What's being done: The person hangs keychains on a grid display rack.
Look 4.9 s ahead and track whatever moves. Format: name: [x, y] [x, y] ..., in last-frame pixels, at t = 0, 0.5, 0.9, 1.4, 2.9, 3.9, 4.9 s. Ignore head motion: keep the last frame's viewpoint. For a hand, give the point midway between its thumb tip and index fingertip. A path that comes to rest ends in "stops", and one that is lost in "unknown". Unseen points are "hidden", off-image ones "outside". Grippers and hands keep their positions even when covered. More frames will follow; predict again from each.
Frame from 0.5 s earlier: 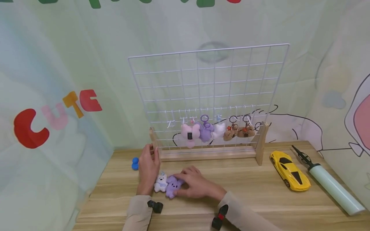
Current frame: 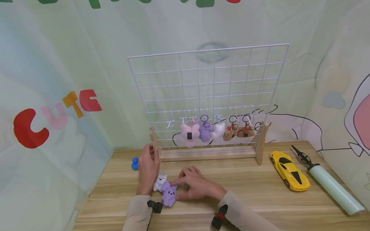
purple plush bunny keychain: [169, 194] [176, 188] [173, 186] [174, 187] [183, 179] [183, 141] [183, 141]
right hand: [167, 190] [177, 185] [175, 185] [179, 182] [181, 165] [178, 130] [180, 143]

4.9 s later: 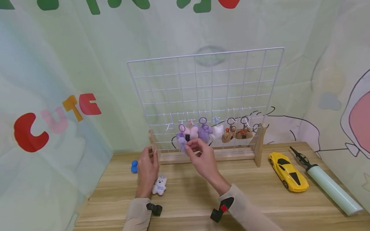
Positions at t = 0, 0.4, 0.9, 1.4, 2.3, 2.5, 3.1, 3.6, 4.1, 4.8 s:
white plush keychain with blue bow: [160, 185] [160, 185] [160, 185] [160, 185] [180, 179] [182, 178] [177, 172] [170, 159] [172, 149] [168, 149]
right hand: [179, 145] [176, 153] [165, 171] [159, 177] [180, 176] [179, 172] [170, 161] [169, 150] [168, 141] [161, 135]

